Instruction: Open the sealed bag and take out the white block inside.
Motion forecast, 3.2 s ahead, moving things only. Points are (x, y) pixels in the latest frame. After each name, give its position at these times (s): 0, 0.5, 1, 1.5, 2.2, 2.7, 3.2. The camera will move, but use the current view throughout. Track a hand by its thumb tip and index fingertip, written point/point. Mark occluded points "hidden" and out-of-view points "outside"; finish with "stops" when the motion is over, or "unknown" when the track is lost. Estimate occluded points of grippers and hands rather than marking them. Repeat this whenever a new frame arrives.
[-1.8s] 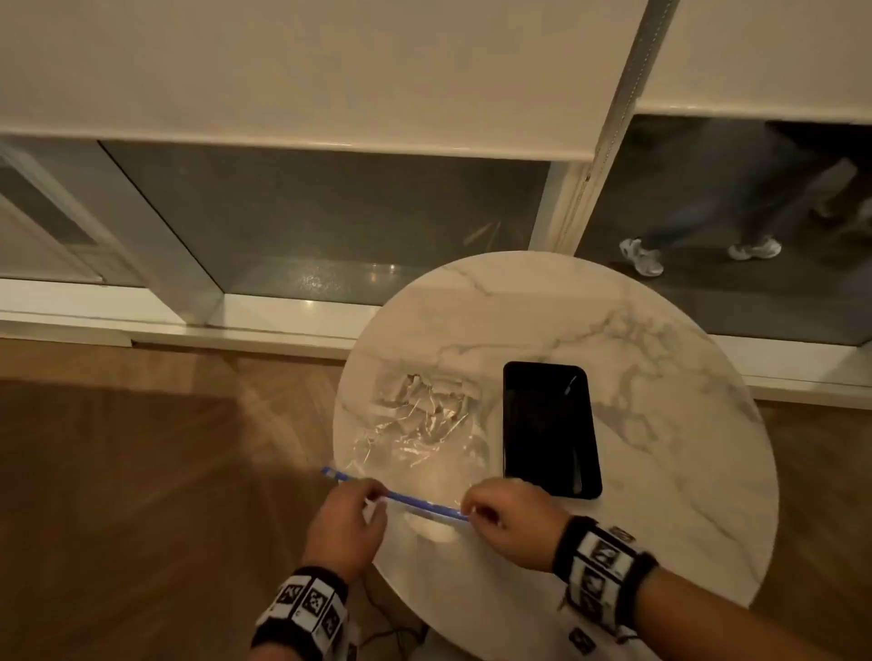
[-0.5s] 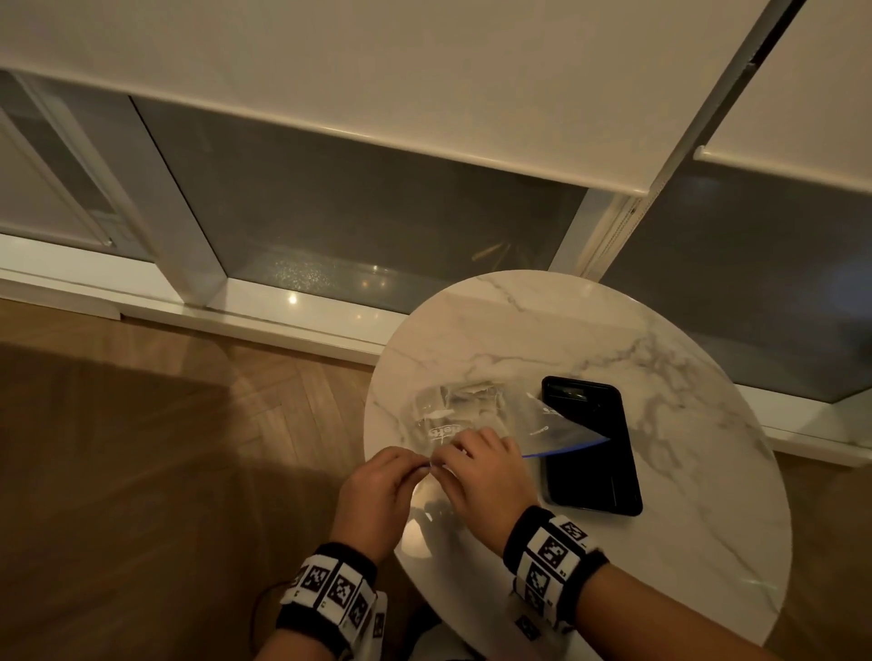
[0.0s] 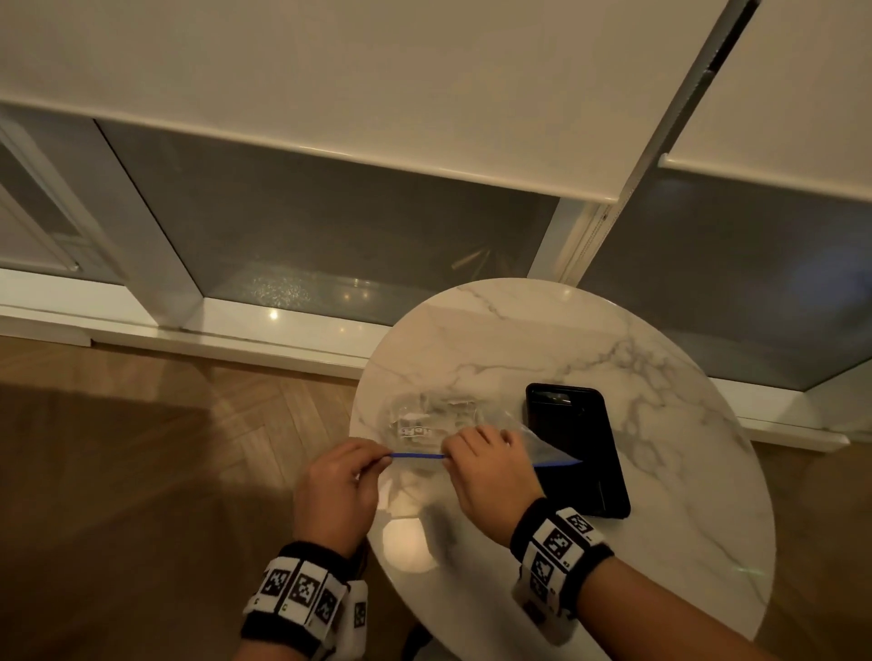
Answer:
clear zip bag with blue seal: (456, 428) (423, 425) (425, 419) (438, 428) (466, 442) (502, 439) (507, 438)
black rectangular tray: (578, 448) (578, 448) (578, 448) (578, 448) (572, 450) (602, 446) (611, 457)
left hand: (385, 463)/(393, 458) (350, 389)/(356, 382) (412, 380)/(374, 348) (425, 499)/(438, 478) (452, 498)/(430, 433) (503, 515)/(472, 448) (509, 514)/(477, 446)
right hand: (449, 465)/(450, 460) (508, 472)/(511, 471) (471, 427)/(476, 430) (473, 431)/(476, 433) (610, 501)/(632, 486) (661, 477)/(682, 469) (685, 470)/(673, 464)

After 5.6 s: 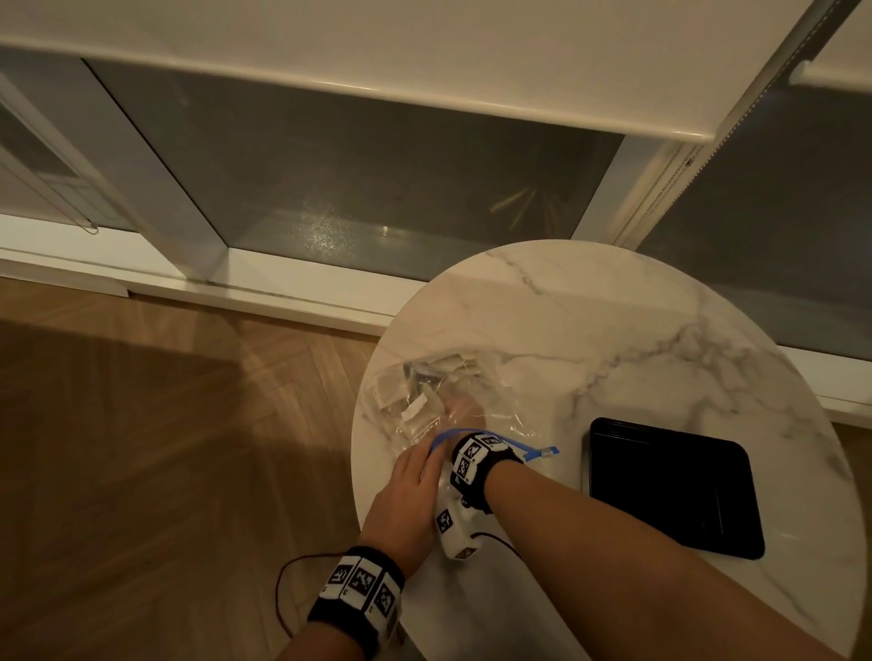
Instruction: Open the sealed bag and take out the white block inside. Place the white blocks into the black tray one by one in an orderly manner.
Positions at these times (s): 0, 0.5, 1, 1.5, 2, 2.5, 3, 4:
clear zip bag with blue seal: hidden hidden (429, 398) (443, 417) (452, 452) stops
flat white square packet: hidden hidden hidden hidden hidden (754, 646) (711, 523) (603, 445)
flat white square packet: hidden hidden hidden (505, 518) (666, 609) (675, 585) (632, 570) hidden

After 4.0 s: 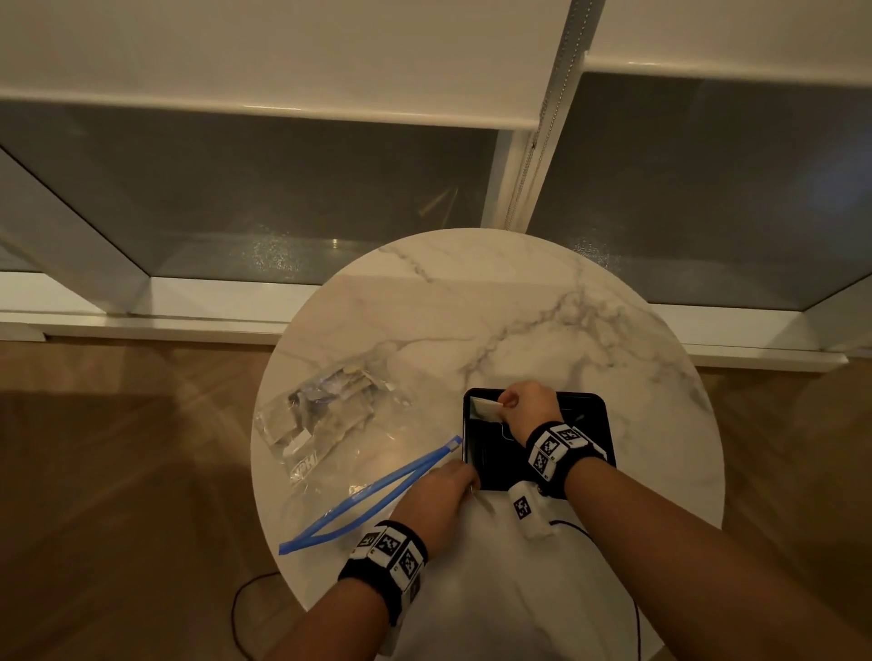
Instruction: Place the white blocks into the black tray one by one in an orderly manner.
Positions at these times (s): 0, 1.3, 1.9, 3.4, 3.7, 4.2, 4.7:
flat white square packet: (486, 410) (487, 410) (475, 411) (467, 397) (464, 402) (465, 408) (480, 415)
left hand: (464, 488)/(479, 481) (460, 487)/(472, 482) (456, 492)/(475, 480) (466, 476)/(479, 464) (470, 472)/(482, 463) (464, 478)/(476, 468) (473, 487)/(485, 480)
right hand: (503, 410)/(498, 409) (494, 414)/(492, 412) (486, 397)/(475, 397) (469, 404)/(482, 399) (461, 407)/(474, 400) (471, 413)/(477, 416) (489, 418)/(493, 427)

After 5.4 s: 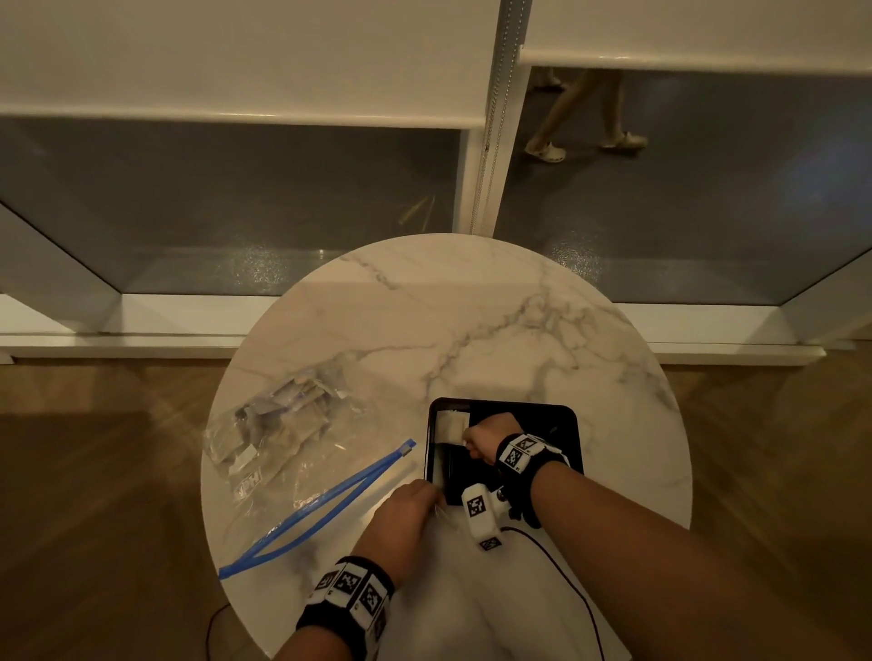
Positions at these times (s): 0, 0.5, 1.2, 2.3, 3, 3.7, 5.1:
flat white square packet: hidden hidden (434, 454) (455, 437) (447, 436) (446, 427) (448, 423)
left hand: (434, 510)/(448, 503) (428, 511)/(447, 500) (422, 475)/(426, 467) (431, 494)/(443, 481) (440, 495)/(452, 485) (440, 495)/(452, 486) (427, 465)/(429, 465)
right hand: (468, 440)/(467, 446) (480, 431)/(475, 440) (456, 464)/(454, 456) (464, 441)/(470, 436) (449, 438)/(459, 430) (452, 431)/(459, 425) (444, 482)/(449, 475)

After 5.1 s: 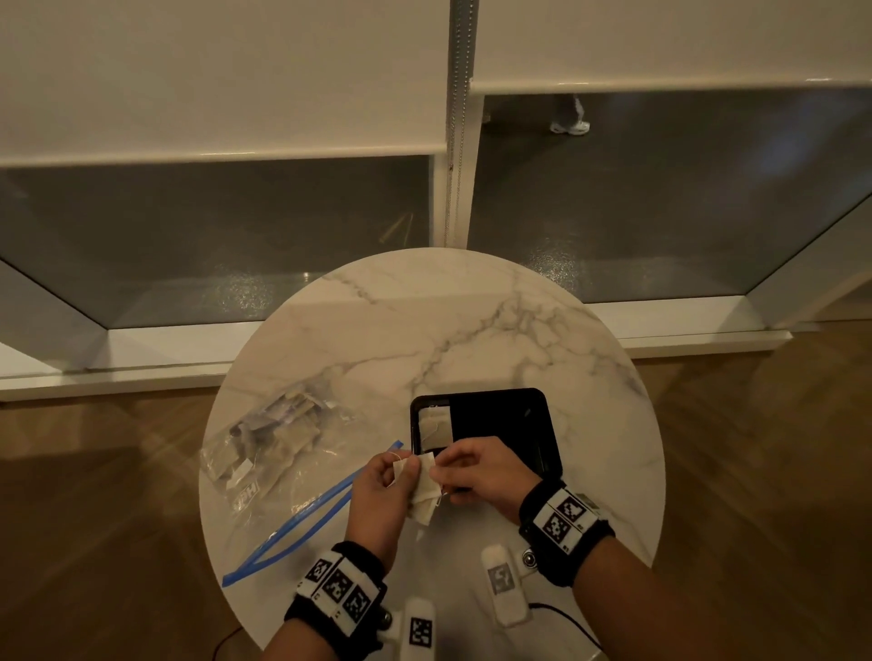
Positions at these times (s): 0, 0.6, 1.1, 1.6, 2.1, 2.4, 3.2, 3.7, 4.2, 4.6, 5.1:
flat white square packet: (421, 473) (450, 471) (441, 448) (444, 451) (435, 442) (435, 442) (435, 433) stops
flat white square packet: (424, 507) (439, 528) (426, 521) hidden hidden hidden (417, 496) (426, 486) (435, 482) (464, 428) (434, 440)
left hand: (413, 460)/(416, 461) (435, 479)/(438, 478) (412, 481)/(416, 472) (408, 494)/(416, 497) (421, 481)/(417, 491) (420, 477)/(416, 489) (403, 499)/(401, 469) (414, 490)/(418, 480) (400, 476)/(421, 485) (418, 475)/(407, 473) (417, 476)/(409, 472)
right hand: (430, 474)/(434, 468) (455, 457)/(455, 448) (458, 455)/(458, 445) (457, 436)/(447, 440) (448, 431)/(441, 424) (449, 425)/(457, 416) (447, 454)/(444, 451) (441, 479)/(442, 476) (451, 477)/(449, 475) (479, 425)/(478, 424) (454, 444)/(451, 437)

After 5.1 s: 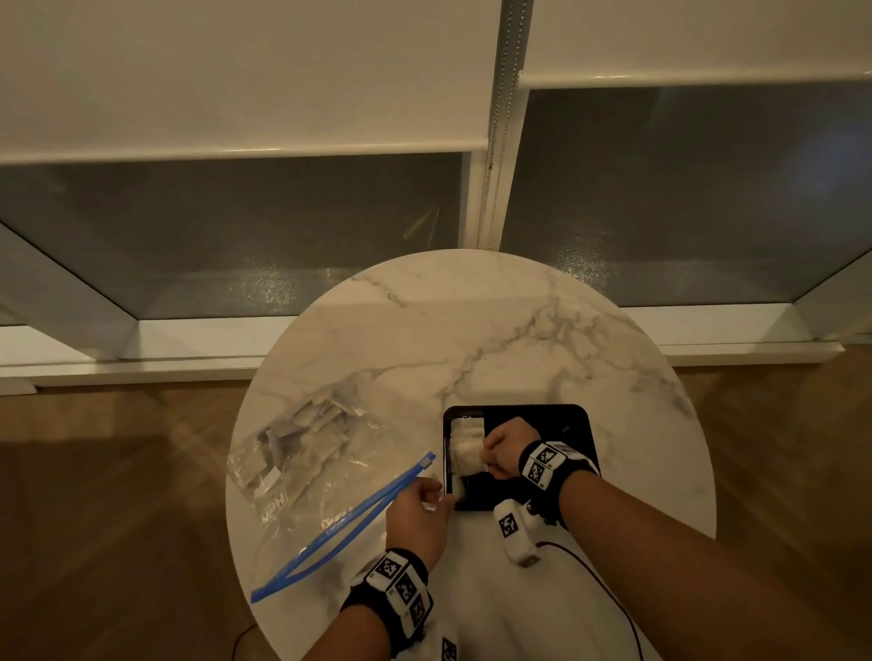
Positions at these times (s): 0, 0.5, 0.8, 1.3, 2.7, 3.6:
left hand: (449, 495)/(441, 489) (451, 494)/(442, 489) (451, 493)/(443, 487) (449, 492)/(441, 483) (442, 512)/(440, 497) (314, 582)/(295, 544)
right hand: (488, 461)/(485, 454) (472, 464)/(480, 461) (474, 465)/(482, 462) (474, 456)/(478, 453) (505, 449)/(494, 436) (349, 558)/(333, 535)

